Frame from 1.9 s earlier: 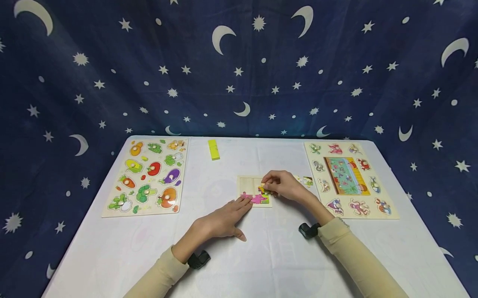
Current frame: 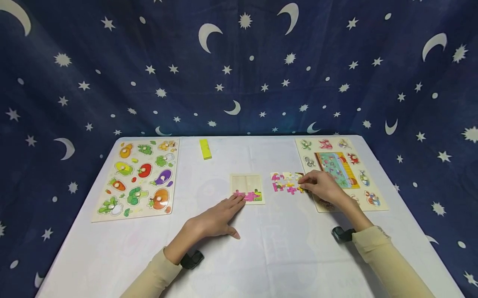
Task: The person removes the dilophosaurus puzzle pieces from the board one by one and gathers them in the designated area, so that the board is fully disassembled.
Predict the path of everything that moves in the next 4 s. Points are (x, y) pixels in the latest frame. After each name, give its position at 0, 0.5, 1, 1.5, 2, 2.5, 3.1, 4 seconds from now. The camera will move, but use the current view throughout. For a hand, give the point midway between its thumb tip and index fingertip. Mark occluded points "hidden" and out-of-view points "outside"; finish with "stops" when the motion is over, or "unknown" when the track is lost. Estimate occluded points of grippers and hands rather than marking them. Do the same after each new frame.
green, yellow and pink corner jigsaw piece: (258, 196) (258, 196) (258, 196) (257, 196) (258, 196) (277, 197) (301, 197) (305, 201)
right hand: (302, 185) (282, 186) (260, 192) (256, 195) (259, 191) (277, 192) (303, 193) (305, 195)

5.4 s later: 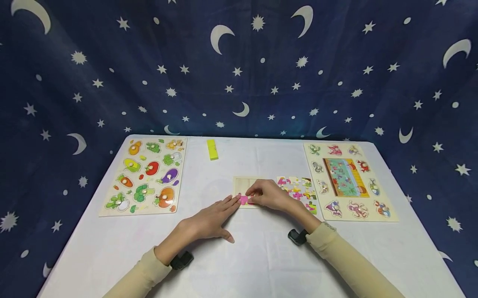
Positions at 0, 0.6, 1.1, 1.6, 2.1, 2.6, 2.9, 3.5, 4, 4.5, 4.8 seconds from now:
pink edge jigsaw piece: (250, 200) (250, 200) (254, 199) (272, 202) (291, 204) (295, 205) (295, 205) hidden hidden (303, 207) (303, 207)
right hand: (249, 199) (249, 200) (255, 197) (274, 200) (296, 203) (300, 204) (300, 203) (275, 198) (249, 198) (242, 199) (242, 198)

